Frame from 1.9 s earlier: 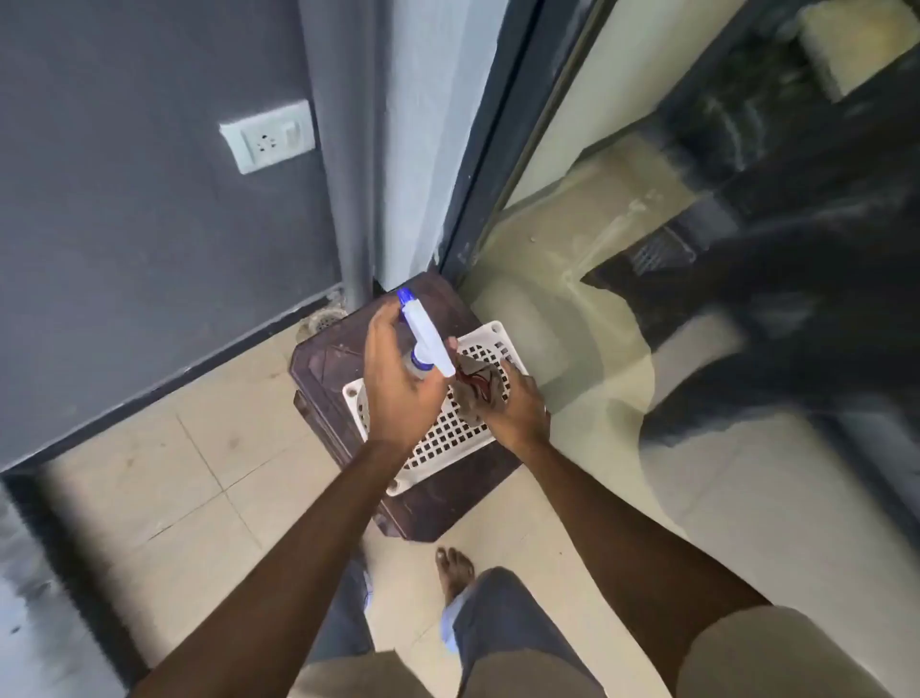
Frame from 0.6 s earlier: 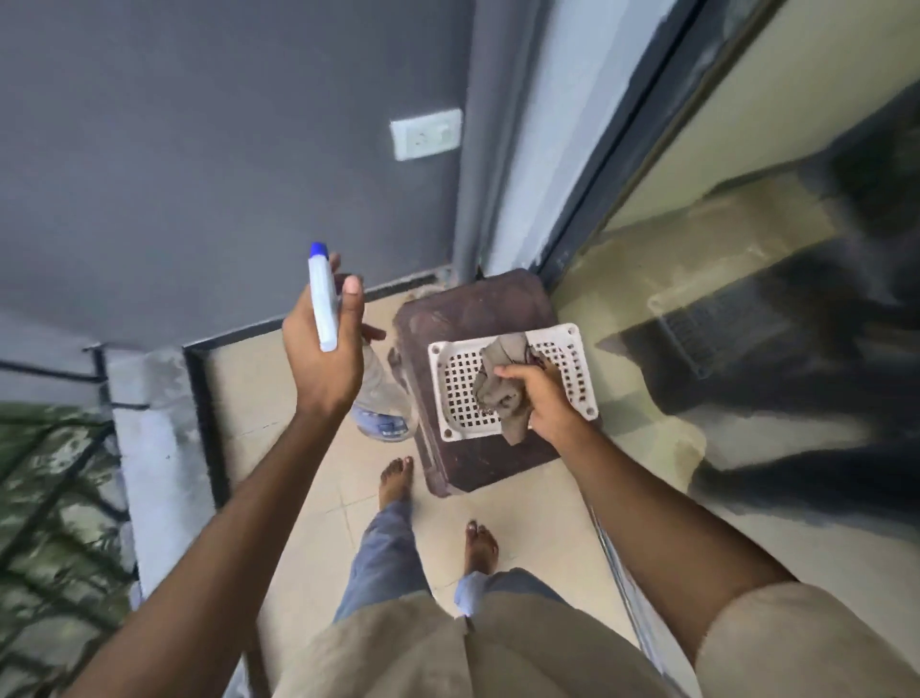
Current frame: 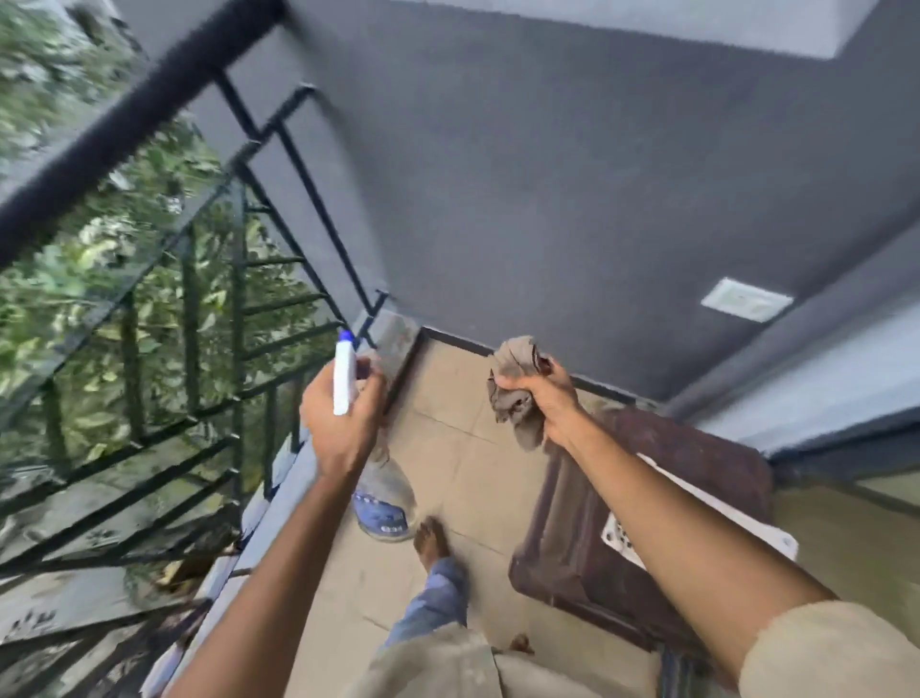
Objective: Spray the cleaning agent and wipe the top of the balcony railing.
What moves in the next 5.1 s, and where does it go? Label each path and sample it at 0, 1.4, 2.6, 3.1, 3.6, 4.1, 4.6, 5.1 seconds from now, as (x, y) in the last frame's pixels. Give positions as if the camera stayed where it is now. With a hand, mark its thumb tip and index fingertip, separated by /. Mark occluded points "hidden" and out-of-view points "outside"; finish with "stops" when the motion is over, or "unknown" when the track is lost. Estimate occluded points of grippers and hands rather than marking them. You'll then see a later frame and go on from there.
clear spray bottle with white and blue nozzle: (375, 472) (305, 113) (233, 212) (205, 261) (175, 309) (138, 345) (128, 364) (185, 239)
crumpled gray-brown cloth: (517, 386) outside (227, 36) (179, 91) (128, 139) (86, 169) (68, 186) outside
left hand: (373, 369)/(372, 373) (264, 2)/(277, 18) (155, 91)/(173, 131) (108, 162)/(132, 190) (51, 199)/(85, 229) outside/(21, 283) outside/(4, 296) (83, 137)/(100, 155)
right hand: (487, 386)/(508, 376) outside (240, 50)/(207, 15) (206, 96)/(159, 72) (157, 141)/(100, 119) (118, 169)/(55, 146) (107, 186)/(36, 163) (221, 8)/outside

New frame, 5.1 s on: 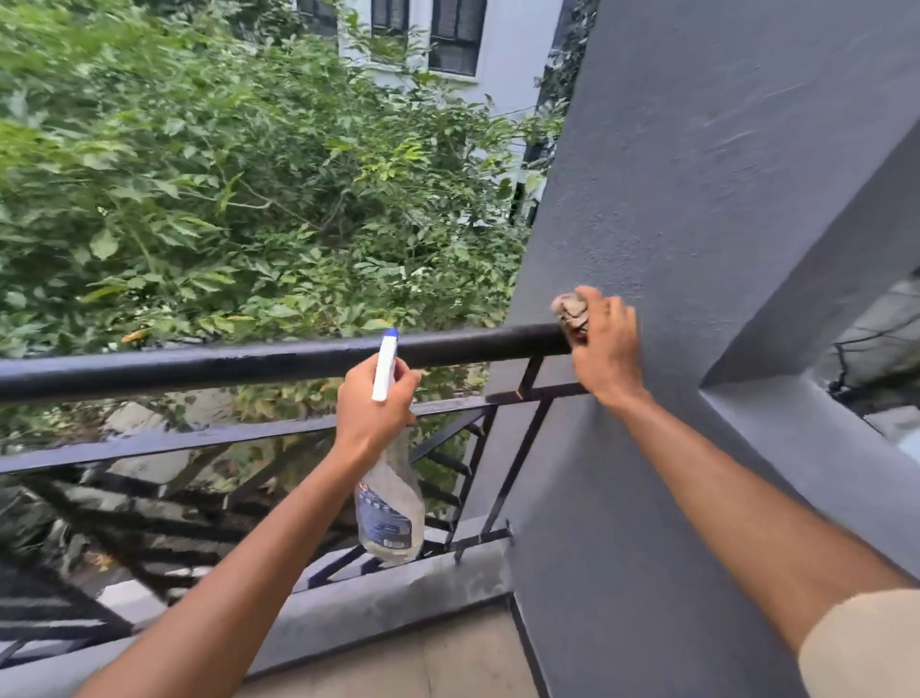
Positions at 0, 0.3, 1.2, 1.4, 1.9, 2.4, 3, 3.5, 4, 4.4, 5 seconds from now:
clear spray bottle with white and blue nozzle: (390, 482) (459, 447) (469, 430) (436, 446) (426, 465) (375, 488) (300, 508) (229, 542) (231, 537) (212, 544) (94, 556)
crumpled gray-brown cloth: (572, 314) (605, 312) (604, 316) (546, 330) (541, 325) (554, 312) (406, 360) (380, 339) (365, 337) (392, 340) (339, 349)
left hand: (410, 371)/(407, 386) (478, 349)/(477, 362) (484, 342)/(473, 355) (448, 357)/(447, 366) (443, 355)/(438, 365) (385, 367)/(387, 381) (306, 375)/(302, 397) (254, 403)/(236, 424) (230, 408)/(216, 428) (204, 419)/(193, 434) (125, 420)/(107, 437)
right hand: (586, 342)/(584, 295) (623, 343)/(617, 302) (594, 308)/(596, 313) (536, 310)/(533, 320) (532, 312)/(531, 321) (546, 306)/(543, 313) (395, 338)/(400, 338) (369, 318)/(371, 324) (358, 318)/(360, 326) (381, 322)/(387, 325) (328, 333)/(339, 334)

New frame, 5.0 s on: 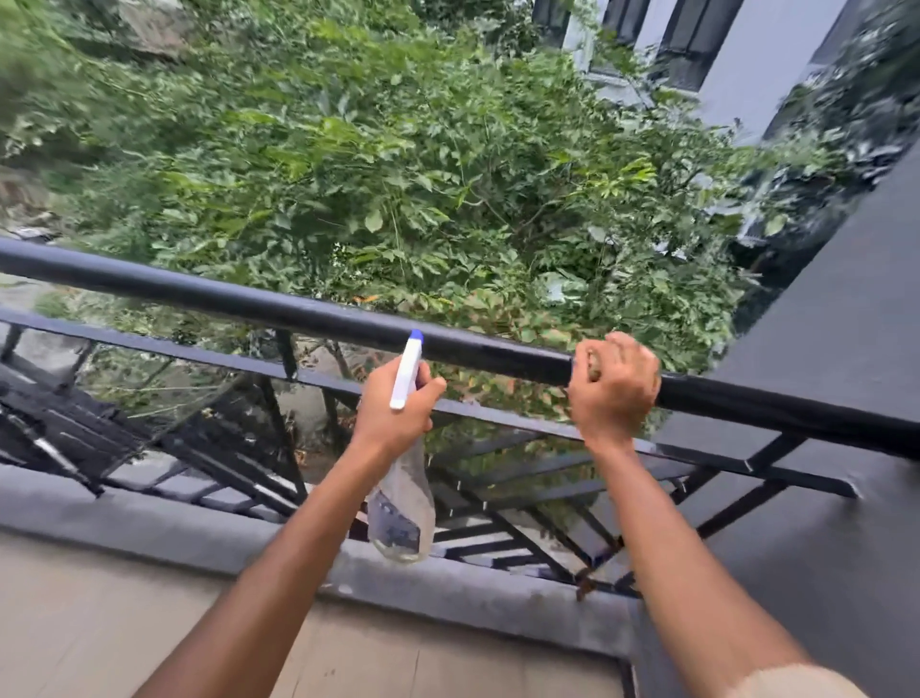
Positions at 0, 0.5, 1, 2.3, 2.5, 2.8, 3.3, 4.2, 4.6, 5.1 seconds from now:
clear spray bottle with white and blue nozzle: (402, 482) (365, 477) (395, 496) (356, 482) (336, 478) (306, 472) (264, 450) (220, 415) (201, 435) (161, 424)
crumpled gray-brown cloth: (595, 366) (558, 357) (483, 319) (480, 317) (479, 317) (479, 317) (480, 315) (390, 312) (390, 324) (305, 296)
left hand: (437, 381)/(428, 392) (409, 375)/(397, 386) (444, 371)/(433, 401) (350, 350)/(349, 373) (329, 339)/(327, 366) (291, 332)/(289, 358) (273, 357)/(247, 345) (159, 307)/(168, 309) (189, 307)/(197, 338) (157, 309)/(162, 327)
right hand: (592, 349)/(598, 351) (549, 335)/(556, 337) (468, 307)/(473, 320) (474, 309)/(476, 320) (473, 310)/(475, 319) (472, 310)/(474, 321) (474, 308)/(475, 314) (388, 300)/(388, 300) (383, 306)/(392, 306) (290, 281)/(300, 283)

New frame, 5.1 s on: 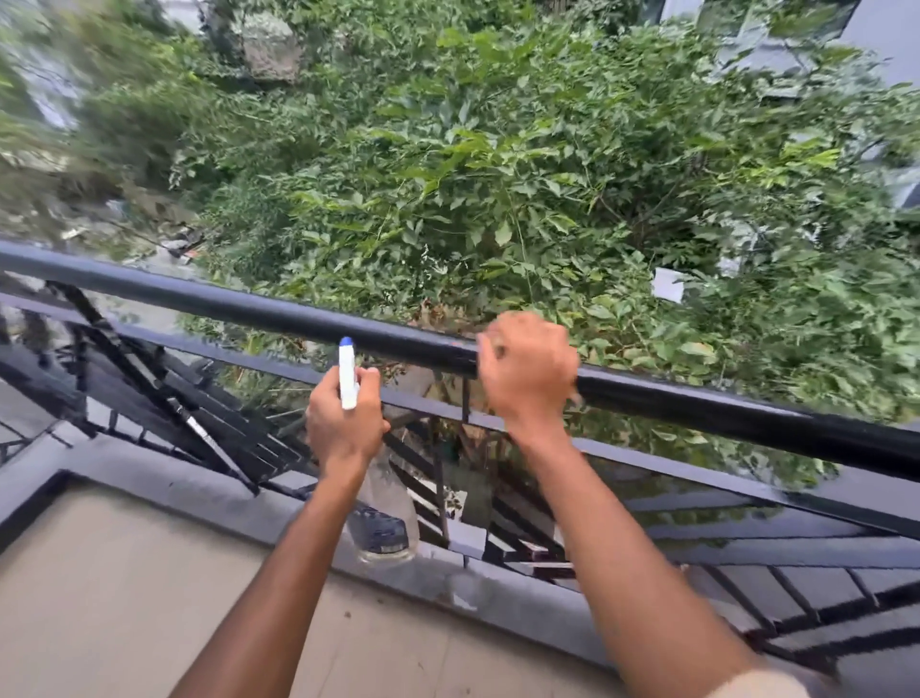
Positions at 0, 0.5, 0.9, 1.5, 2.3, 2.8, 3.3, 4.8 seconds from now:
clear spray bottle with white and blue nozzle: (378, 489) (254, 463) (219, 466) (219, 467) (280, 488) (277, 484) (244, 461) (117, 417)
crumpled gray-brown cloth: (502, 347) (378, 323) (368, 326) (330, 319) (415, 306) (413, 309) (416, 309) (312, 305)
left hand: (369, 368)/(373, 386) (284, 344)/(286, 363) (260, 350)/(255, 364) (263, 354)/(264, 367) (326, 358)/(319, 384) (305, 353)/(299, 377) (246, 345)/(244, 363) (123, 320)/(114, 326)
right hand: (488, 331)/(494, 332) (366, 313)/(380, 316) (363, 308)/(375, 311) (318, 303)/(329, 308) (410, 308)/(414, 311) (408, 308)/(418, 304) (409, 306)/(419, 306) (302, 291)/(311, 294)

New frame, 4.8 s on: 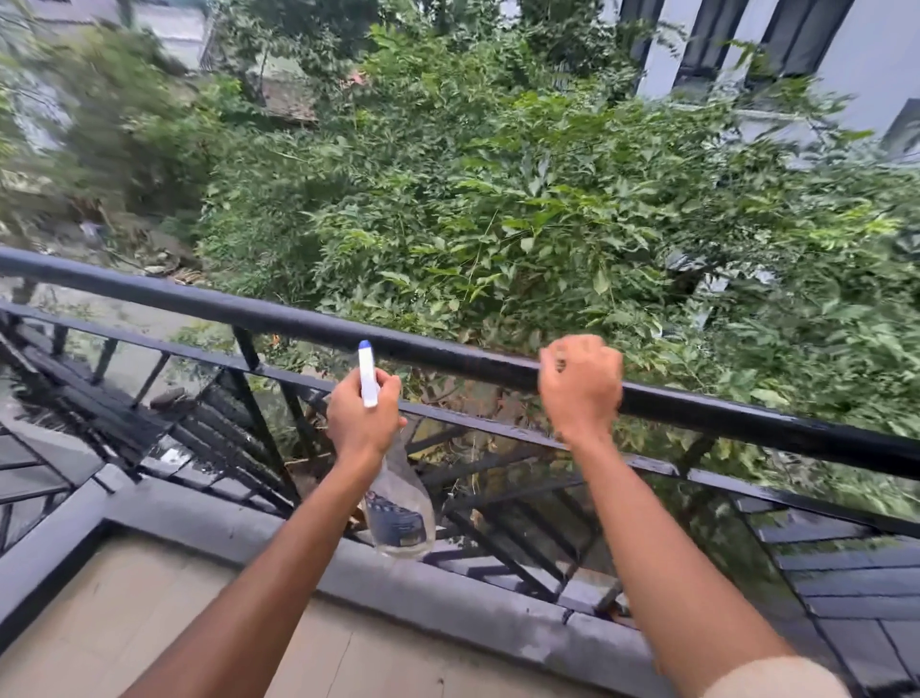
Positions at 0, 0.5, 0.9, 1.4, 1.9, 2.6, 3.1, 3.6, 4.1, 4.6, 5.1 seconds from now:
clear spray bottle with white and blue nozzle: (394, 482) (348, 480) (322, 478) (317, 460) (314, 469) (253, 445) (230, 459) (219, 451) (188, 440) (143, 424) (121, 415)
crumpled gray-brown cloth: (561, 364) (420, 336) (448, 338) (429, 344) (373, 337) (358, 364) (347, 383) (357, 322) stops
left hand: (390, 378)/(390, 385) (356, 380)/(355, 386) (327, 377)/(326, 381) (313, 368)/(314, 373) (308, 376)/(309, 378) (283, 358)/(282, 361) (290, 360)/(278, 379) (266, 351)/(258, 367) (214, 340)/(208, 357) (160, 318)/(157, 338) (140, 323)/(124, 332)
right hand: (553, 349)/(557, 352) (407, 334)/(426, 325) (435, 324)/(449, 330) (423, 333)/(435, 333) (364, 327)/(374, 323) (345, 315)/(357, 312) stops

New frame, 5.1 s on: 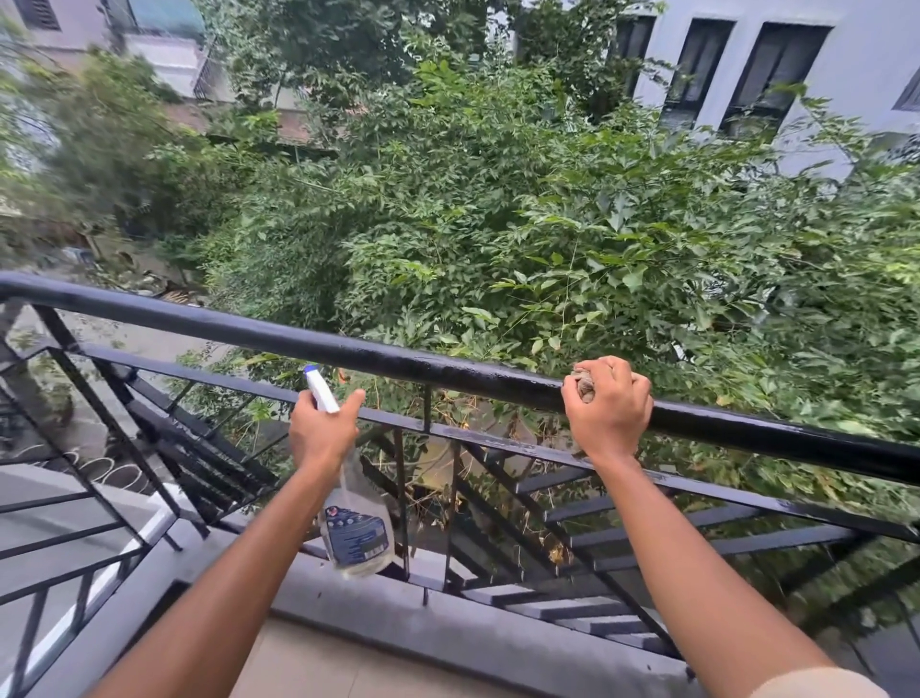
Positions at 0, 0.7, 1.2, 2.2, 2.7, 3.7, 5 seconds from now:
clear spray bottle with white and blue nozzle: (351, 498) (380, 470) (365, 469) (211, 468) (155, 466) (181, 457) (147, 430)
crumpled gray-brown cloth: (585, 386) (487, 369) (373, 337) (332, 344) (315, 349) (259, 315) (264, 314)
left hand: (361, 393)/(341, 402) (358, 371)/(352, 388) (351, 357)/(349, 383) (242, 375)/(233, 387) (190, 374)/(181, 382) (223, 369)/(216, 375) (143, 342)/(141, 349)
right hand: (574, 378)/(582, 371) (473, 354)/(480, 354) (362, 336)/(373, 329) (325, 338)/(333, 334) (313, 348)/(321, 340) (250, 309)/(263, 309) (251, 306)/(264, 306)

